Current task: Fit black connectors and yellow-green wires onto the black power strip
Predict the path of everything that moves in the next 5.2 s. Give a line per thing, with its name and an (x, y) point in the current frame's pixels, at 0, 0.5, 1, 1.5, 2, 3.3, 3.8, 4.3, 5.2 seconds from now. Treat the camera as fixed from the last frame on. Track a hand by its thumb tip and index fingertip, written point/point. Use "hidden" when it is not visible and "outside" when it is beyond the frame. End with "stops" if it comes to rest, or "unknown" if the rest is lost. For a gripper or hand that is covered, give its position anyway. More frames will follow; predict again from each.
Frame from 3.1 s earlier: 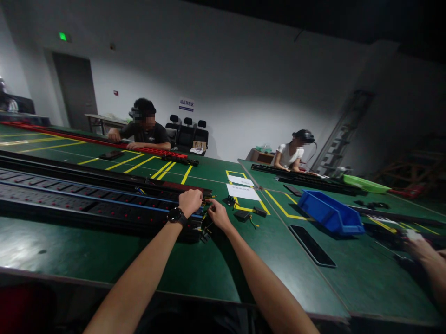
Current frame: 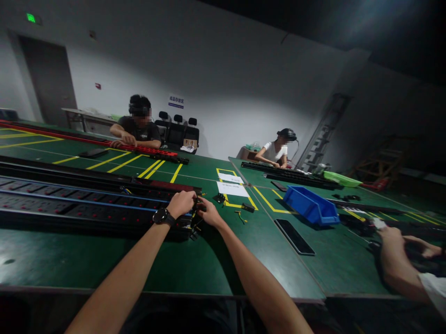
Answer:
short yellow-green wire: (241, 217) (241, 217) (226, 200) (226, 199) (226, 199) (220, 204) (220, 211) (220, 211) hidden
short yellow-green wire: hidden (201, 202) hidden hidden hidden hidden hidden hidden (198, 219)
right hand: (198, 213)/(194, 197) (207, 205)/(204, 200) (228, 203)/(227, 197) (228, 200)/(228, 202) (224, 202)/(225, 203) (219, 207)/(218, 205) (227, 205)/(226, 204) (239, 209)/(237, 207) (203, 199)/(197, 195)

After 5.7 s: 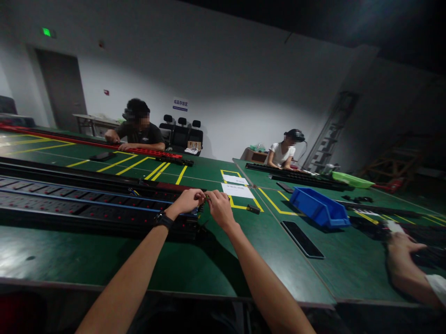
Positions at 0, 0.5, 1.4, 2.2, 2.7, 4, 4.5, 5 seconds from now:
black square cover piece: (254, 210) (254, 210) (254, 210) (254, 210) (254, 210) hidden (249, 209) (227, 200)
short yellow-green wire: (202, 219) (202, 218) (202, 202) (201, 203) hidden hidden hidden hidden
left hand: (201, 201)/(205, 201) (196, 206)/(200, 208) (194, 208)/(196, 209) (194, 211)/(196, 211) (198, 212)/(200, 213) (202, 211)/(200, 212) (201, 211)/(199, 211) (201, 210)/(197, 214)
right hand: (208, 199)/(203, 195) (206, 203)/(200, 200) (214, 195)/(212, 193) (214, 196)/(212, 194) (214, 197)/(212, 195) (254, 205)/(260, 207) (254, 207)/(256, 207) (233, 201)/(229, 197)

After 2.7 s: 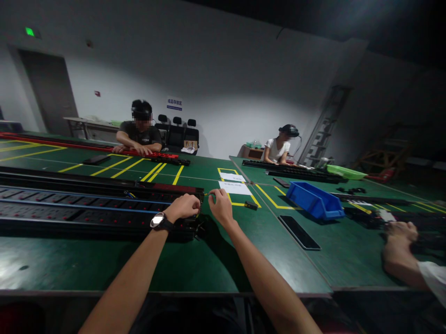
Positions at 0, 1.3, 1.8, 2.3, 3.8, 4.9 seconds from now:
black square cover piece: (251, 207) hidden (247, 206) (224, 198) (203, 218) (202, 221)
right hand: (211, 195)/(209, 194) (252, 202)/(257, 203) (251, 203)/(253, 204) (230, 198)/(227, 195) (209, 218)/(203, 217) (208, 220)/(199, 219)

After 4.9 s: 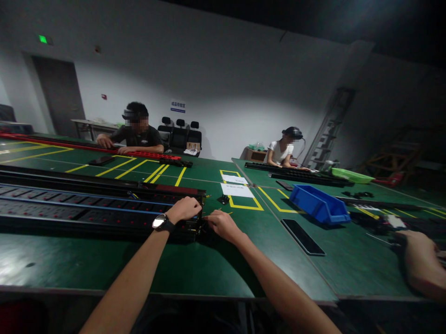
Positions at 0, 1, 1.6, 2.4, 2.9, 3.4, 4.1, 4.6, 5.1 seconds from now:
short yellow-green wire: (228, 212) (228, 212) (228, 212) (228, 212) (228, 212) (225, 212) (207, 196) (206, 196) (211, 203)
left hand: (199, 207)/(196, 215) (207, 202)/(197, 215) (207, 206)/(197, 215) (204, 202)/(197, 215) stops
right hand: (209, 223)/(201, 221) (209, 224)/(204, 222) (206, 223)/(204, 223) (206, 222)/(206, 221) (201, 223)/(202, 221) (235, 206)/(231, 205) (212, 202)/(210, 196) (210, 198)/(209, 195) (224, 195)/(219, 192)

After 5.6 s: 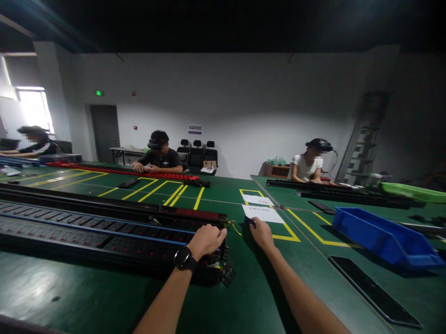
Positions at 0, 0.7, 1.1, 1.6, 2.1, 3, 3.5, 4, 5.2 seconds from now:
black plastic connector: (249, 222) (234, 221) (232, 220) (232, 223) stops
black connector with metal terminals: (227, 274) (227, 274) (227, 274) (227, 274) (227, 274) (227, 274) (266, 239) (270, 242) (270, 242)
right hand: (251, 224)/(249, 220) (238, 222)/(236, 219) (236, 222)/(233, 219) (234, 226)/(233, 224) (244, 237)/(243, 234) (238, 270)/(236, 266) (274, 238)/(278, 243) (232, 273)/(225, 258) (237, 240)/(237, 252)

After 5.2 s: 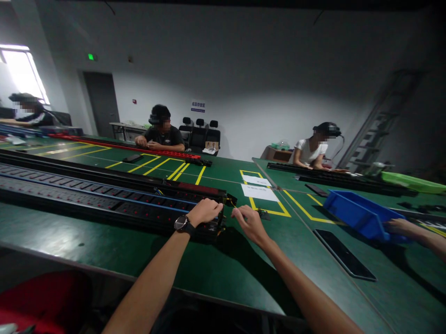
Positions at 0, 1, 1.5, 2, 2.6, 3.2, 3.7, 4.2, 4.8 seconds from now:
black square cover piece: hidden (225, 219) (255, 214) (275, 212) stops
short yellow-green wire: hidden (267, 227) (267, 227) (267, 227) (267, 227) (267, 224) (240, 217) (236, 210) (255, 216)
left hand: (223, 205)/(217, 214) (220, 211)/(219, 215) (218, 210)/(218, 214) (219, 209)/(220, 212) (217, 209)/(218, 212) (216, 197)/(217, 198) (233, 207)/(233, 207) (236, 209)/(232, 209) (215, 203)/(215, 202)
right hand: (234, 210)/(232, 221) (227, 220)/(226, 217) unknown

